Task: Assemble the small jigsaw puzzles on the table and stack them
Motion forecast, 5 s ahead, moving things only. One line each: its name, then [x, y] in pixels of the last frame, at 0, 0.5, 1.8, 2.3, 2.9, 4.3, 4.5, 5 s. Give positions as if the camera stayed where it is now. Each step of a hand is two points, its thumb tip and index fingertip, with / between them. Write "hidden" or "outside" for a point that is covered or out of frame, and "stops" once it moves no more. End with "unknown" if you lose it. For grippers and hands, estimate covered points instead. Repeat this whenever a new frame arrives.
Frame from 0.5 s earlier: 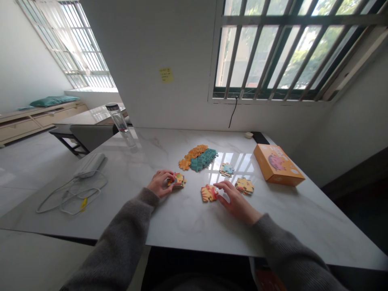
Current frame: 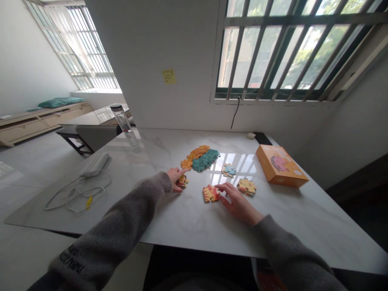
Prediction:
orange striped jigsaw piece: [211, 192] [211, 192] [214, 183] [211, 188] [180, 176] stops
left hand: [180, 191]/[187, 171] [180, 188]/[185, 178] [211, 193]/[209, 184] [210, 196]/[213, 190] [176, 183]/[176, 180] [207, 200]/[207, 187] [207, 202]/[210, 192] [207, 204]/[207, 198]
right hand: [220, 196]/[215, 189] [221, 196]/[214, 188] [219, 180]/[218, 172] [216, 183]/[216, 171] [219, 187]/[213, 180] [215, 192]/[212, 180] [217, 187]/[216, 177] [215, 196]/[210, 185]

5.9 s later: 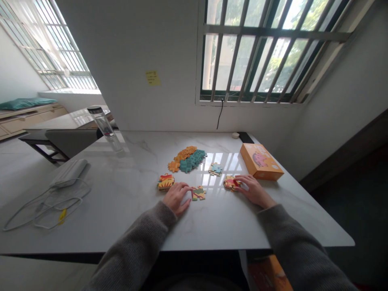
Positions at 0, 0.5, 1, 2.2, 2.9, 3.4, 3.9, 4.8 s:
green and orange patterned jigsaw piece: [199, 193] [200, 194] [201, 189] [168, 180] [171, 181] [166, 180] stops
light blue jigsaw piece: [215, 168] [215, 168] [215, 168] [215, 168] [215, 168] [214, 169] [210, 176] [218, 176]
left hand: [189, 199]/[192, 191] [195, 201]/[196, 191] [198, 202]/[197, 194] [166, 193]/[172, 170] [167, 193]/[171, 179] [198, 193]/[200, 187] [200, 192]/[204, 180] [198, 194]/[200, 181]
right hand: [236, 186]/[233, 181] [217, 196]/[209, 191] [204, 187]/[204, 174] [204, 193]/[202, 177] [205, 191]/[201, 178] [214, 174]/[212, 164] [210, 181]/[209, 175] [216, 183]/[216, 173]

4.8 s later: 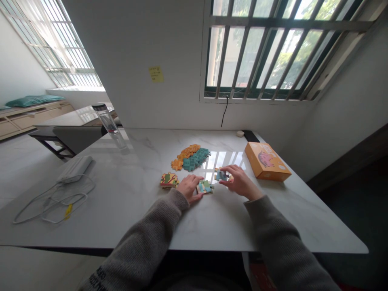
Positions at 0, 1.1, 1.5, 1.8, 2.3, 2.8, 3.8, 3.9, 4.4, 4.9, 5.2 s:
light blue jigsaw piece: [222, 175] [237, 182] stops
teal, cream and green jigsaw piece: [205, 186] [209, 186] [206, 186] [169, 177] stops
green jigsaw piece with cream edge: hidden hidden hidden [203, 186] [203, 186] [202, 189] [207, 199] [207, 199] [208, 202] [208, 206] [207, 205]
left hand: [201, 193]/[203, 180] [208, 197]/[208, 184] [203, 197]/[205, 185] [170, 183]/[170, 177] [167, 184]/[166, 178] [184, 189]/[185, 186] [200, 202]/[202, 193] [204, 207]/[207, 191] [207, 211]/[205, 195] [206, 218]/[207, 198] [205, 216]/[203, 199]
right hand: [220, 182]/[220, 172] [214, 180]/[215, 177] [216, 180]/[214, 172] [217, 181]/[213, 174] [213, 186]/[208, 185] [208, 196]/[204, 189] [208, 201]/[210, 191] [210, 204]/[213, 193] [211, 191]/[210, 191] [214, 195]/[220, 200] [211, 200]/[217, 205]

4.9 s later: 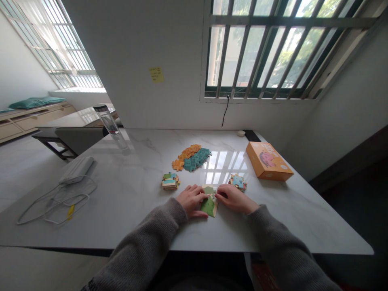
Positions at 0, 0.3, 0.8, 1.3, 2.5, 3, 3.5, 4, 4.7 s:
green jigsaw piece with cream edge: [209, 206] [208, 206] [208, 201] [167, 176] [169, 179] hidden hidden hidden hidden
green and cream jigsaw piece: [209, 191] [209, 191] [209, 191] [209, 191] [207, 191] [181, 180] [171, 178] stops
small stack of teal-backed jigsaw pieces: [190, 164] [190, 164] [190, 164] [190, 164] [190, 164] [190, 164] [190, 164] [190, 162] [201, 177]
left hand: [207, 218]/[208, 198] [206, 217]/[204, 199] [206, 210]/[208, 197] [165, 181]/[168, 174] [201, 198]/[202, 191] [178, 187]/[181, 185] [167, 182]/[169, 176] [164, 179]/[167, 176] [175, 186]/[178, 183]
right hand: [215, 195]/[221, 201] [212, 201]/[218, 206] [212, 193]/[218, 201] [214, 189]/[210, 188] [208, 189]/[205, 184] [208, 191]/[205, 177] [206, 191]/[201, 185] [188, 165]/[193, 155] [201, 180]/[200, 169]

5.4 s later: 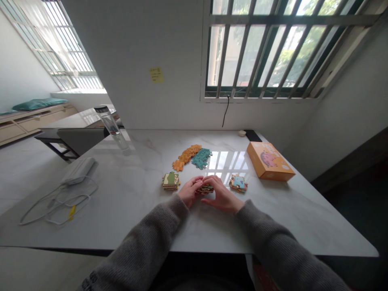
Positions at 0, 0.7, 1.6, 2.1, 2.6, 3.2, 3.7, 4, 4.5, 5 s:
crimson patterned jigsaw piece: hidden hidden [204, 183] [205, 183] [206, 184] [206, 182] [210, 180] [208, 179] [211, 184] [241, 180]
left hand: [205, 180]/[204, 178] [204, 193]/[204, 173] [205, 195]/[202, 169] [204, 190]/[202, 170] [207, 196]/[204, 177] [204, 193]/[201, 180] [204, 189]/[204, 173] [205, 188]/[202, 175] [207, 192]/[204, 178] [202, 194]/[205, 184]
right hand: [202, 198]/[201, 187] [208, 191]/[201, 175] [208, 187]/[205, 169] [206, 185]/[203, 170] [210, 187]/[205, 179] [210, 192]/[206, 181] [213, 179]/[216, 184] [210, 182]/[213, 184] [213, 191]/[210, 182] [243, 183]/[241, 177]

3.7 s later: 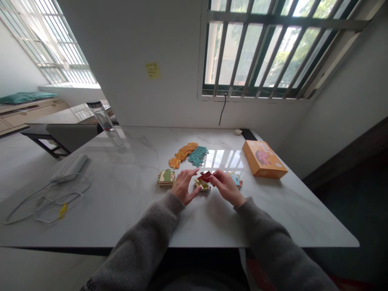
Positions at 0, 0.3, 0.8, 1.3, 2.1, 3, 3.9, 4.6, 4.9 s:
crimson patterned jigsaw piece: [206, 176] [204, 175] [206, 181] [236, 177] stops
lime green and white jigsaw piece: [202, 184] [202, 184] [202, 184] [202, 184] [204, 183] [204, 189] [169, 176] stops
left hand: [200, 186]/[200, 170] [201, 185]/[198, 172] [202, 188]/[200, 175] [198, 191]/[201, 181] [202, 191]/[202, 184] [197, 196]/[203, 190] [161, 182]/[165, 178] [194, 188]/[198, 184] [197, 182]/[197, 178]
right hand: [209, 176]/[212, 181] [206, 178]/[209, 181] [209, 188]/[205, 179] [238, 180]/[236, 174] [211, 192]/[206, 182] [209, 196]/[207, 181] [212, 190]/[205, 186] [207, 188]/[205, 178] [203, 192]/[203, 180]

